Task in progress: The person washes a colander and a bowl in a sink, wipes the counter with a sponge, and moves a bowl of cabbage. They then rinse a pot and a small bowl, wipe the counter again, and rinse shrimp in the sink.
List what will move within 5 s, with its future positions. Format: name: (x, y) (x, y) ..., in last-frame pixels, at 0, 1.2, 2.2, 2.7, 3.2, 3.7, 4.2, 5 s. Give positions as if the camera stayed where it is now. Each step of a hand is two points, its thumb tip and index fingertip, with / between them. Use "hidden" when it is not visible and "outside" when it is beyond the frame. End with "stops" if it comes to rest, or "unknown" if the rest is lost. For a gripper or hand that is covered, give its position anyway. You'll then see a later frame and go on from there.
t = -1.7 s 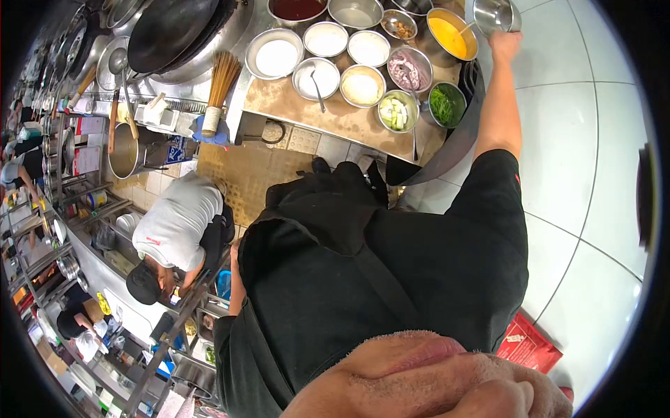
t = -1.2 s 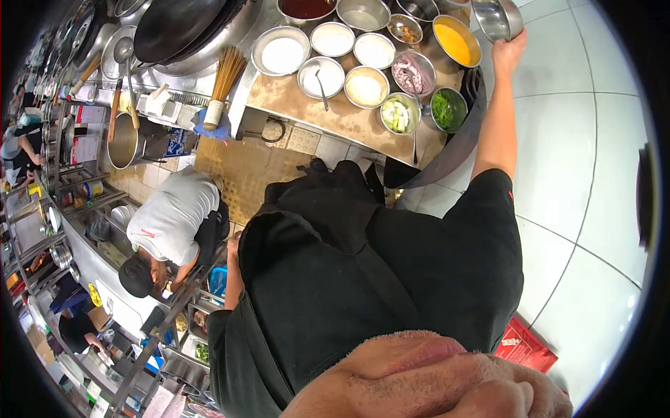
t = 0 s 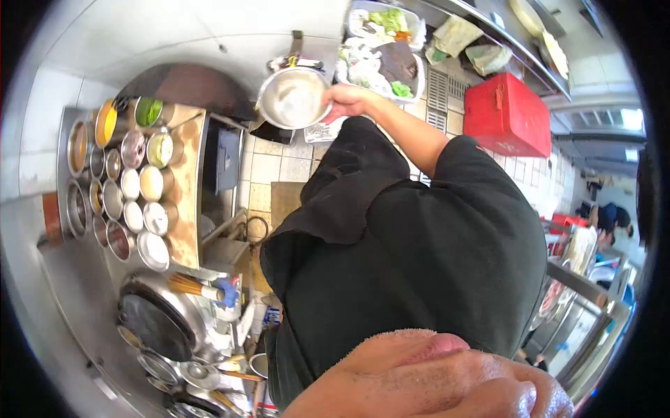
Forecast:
small steel bowl: (294, 98) (472, 85) (461, 2) outside outside outside outside outside
blue sponge: hidden hidden (508, 17) (494, 6) outside outside outside outside
left hand: (237, 285)/(233, 285) (373, 86)/(367, 83) (463, 10)/(457, 9) outside outside outside outside outside
right hand: (320, 103)/(313, 108) (474, 98)/(468, 98) (506, 31)/(504, 34) (489, 12)/(497, 12) outside outside outside outside

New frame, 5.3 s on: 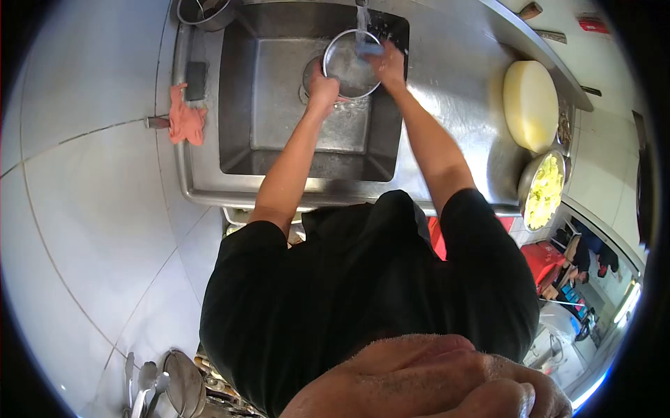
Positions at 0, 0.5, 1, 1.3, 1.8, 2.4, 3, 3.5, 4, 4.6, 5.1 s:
small steel bowl: (353, 64) (360, 65) (351, 74) (368, 74) (361, 75) (371, 68) (357, 71) (368, 54) (366, 50) (374, 55) (367, 38)
blue sponge: (368, 50) (373, 80) (365, 65) (345, 56) (352, 93) (361, 63) (378, 41) (378, 37) (400, 42) (403, 37) (421, 99)
left hand: (336, 84)/(327, 58) (338, 70)/(334, 46) (333, 93)/(321, 67) (345, 86)/(350, 85) (346, 89)/(348, 89) (353, 85)/(356, 87) (337, 67)/(341, 59) (364, 76)/(374, 62) (350, 46)/(363, 36) (347, 33)/(365, 36) (364, 67)/(362, 58)
right hand: (366, 58)/(375, 44) (369, 76)/(369, 73) (368, 68)/(370, 56) (353, 50)/(338, 41) (356, 101)/(352, 86) (365, 65)/(365, 53) (374, 54)/(373, 44) (371, 40)/(379, 29) (404, 44)/(389, 39) (409, 38)/(392, 39) (419, 104)/(428, 92)

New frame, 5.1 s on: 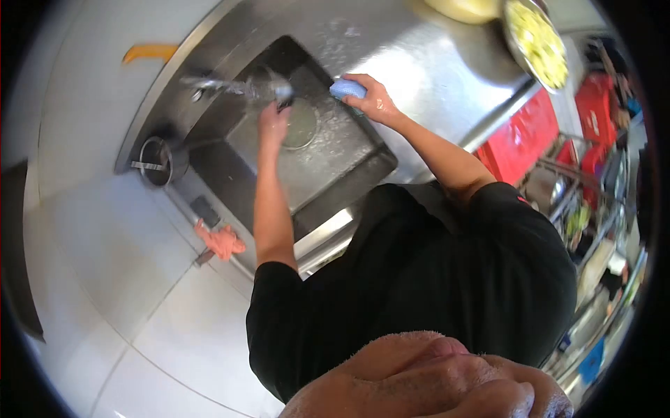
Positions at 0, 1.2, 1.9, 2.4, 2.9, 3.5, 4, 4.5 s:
small steel bowl: (268, 88) (399, 65) hidden hidden hidden hidden hidden hidden
blue sponge: (348, 90) (404, 99) (404, 99) (404, 99) (404, 99) (404, 99) (391, 104) (397, 89)
left hand: (288, 109)/(282, 103) (367, 62)/(376, 57) (385, 172)/(372, 162) (331, 228)/(328, 225) (330, 226)/(328, 225) (332, 225)/(328, 223) (340, 217)/(338, 226) (263, 249)/(252, 257)
right hand: (347, 98)/(347, 78) (432, 105)/(437, 51) unknown

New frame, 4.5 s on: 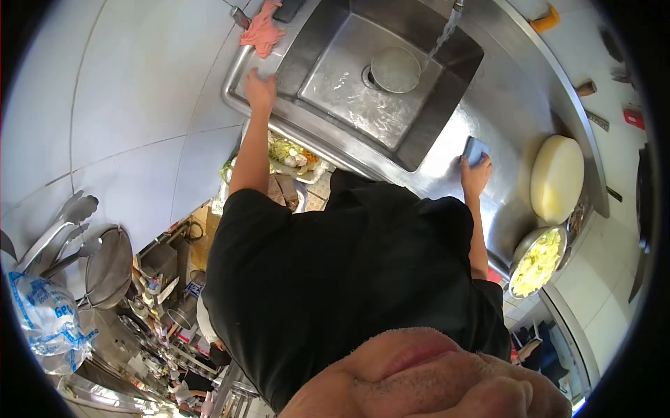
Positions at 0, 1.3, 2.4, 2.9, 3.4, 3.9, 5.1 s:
blue sponge: (475, 152) (477, 150) (477, 151) (480, 151) (488, 101) (475, 134) (490, 166)
straight-sided steel pot: (395, 70) (393, 74) (401, 100) (435, 51) (468, 119) (450, 101) (477, 118)
left hand: (274, 76)/(259, 68) (409, 49)/(403, 53) (408, 98)/(409, 93) (443, 34)/(440, 34) (466, 147)/(476, 138) (427, 79)/(443, 81) (462, 116)/(456, 109)
right hand: (465, 157)/(485, 153) (465, 156)/(485, 153) (467, 155)/(487, 152) (475, 160)/(491, 155) (488, 108)/(493, 98) (478, 134)/(491, 128) (498, 169)/(495, 157)

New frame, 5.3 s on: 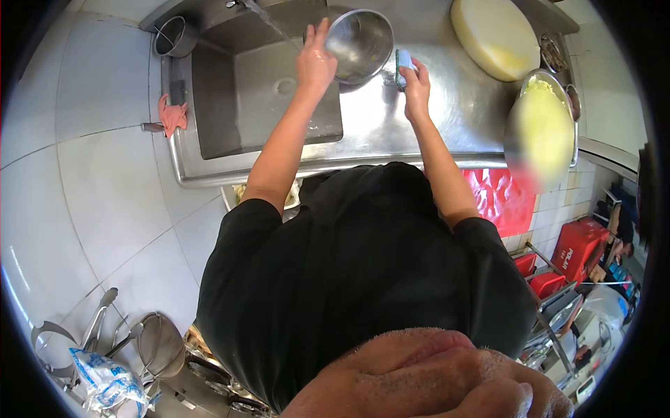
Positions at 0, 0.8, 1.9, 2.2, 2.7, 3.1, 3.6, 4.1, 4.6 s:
blue sponge: (403, 68) hidden hidden hidden (380, 75) (371, 76) (361, 78) (370, 78) (374, 78)
straight-sided steel pot: (358, 47) (387, 50) (402, 51) (402, 51) (416, 50) (426, 50) (423, 54) (415, 53) (422, 55)
left hand: (326, 49)/(326, 22) (368, 62)/(386, 36) (406, 59)/(418, 40) (413, 56)/(422, 34) (419, 58)/(425, 34) (421, 58)/(434, 36) (414, 58)/(431, 36) (403, 59)/(421, 37) (411, 78)/(420, 44)
right hand: (403, 69)/(409, 60) (345, 70)/(344, 62) (367, 58)/(370, 47) (383, 61)/(384, 55) (378, 54)/(382, 41) (378, 52)/(385, 40) (369, 59)/(372, 53) (373, 57)/(369, 48) (382, 60)/(387, 49)

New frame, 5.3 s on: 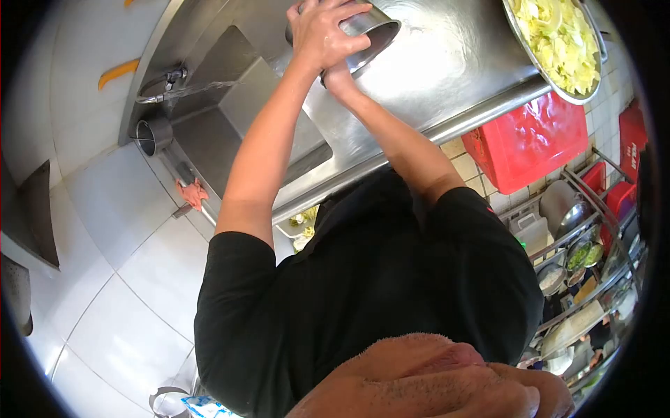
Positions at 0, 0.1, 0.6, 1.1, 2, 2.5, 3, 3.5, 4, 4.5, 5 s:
blue sponge: (327, 77) (328, 76) (296, 36) (322, 58) (338, 98) (338, 98) (338, 98) (344, 101) (332, 125) (330, 115) (262, 175)
straight-sided steel pot: (353, 33) (352, 34) (302, 42) (306, 71) (222, 94) (212, 95) (208, 101) (213, 97) (425, 103) (493, 110) (403, 123)
left hand: (364, 41)/(365, 6) (365, 44)/(365, 8) (271, 63)/(254, 49) (320, 117)/(316, 115) (225, 82)/(221, 79) (228, 93)/(225, 89) (225, 96)/(219, 91) (223, 100)/(215, 90) (424, 151)/(434, 139) (342, 123)/(344, 110) (271, 175)/(264, 167)
right hand: (314, 58)/(315, 49) (324, 57)/(324, 48) (294, 33)/(305, 27) (326, 58)/(321, 48) (345, 107)/(345, 83) (343, 109)/(344, 82) (344, 109)/(345, 84) (344, 112)/(349, 81) (444, 153)/(464, 136) (486, 132)/(490, 115) (392, 140)/(386, 101)

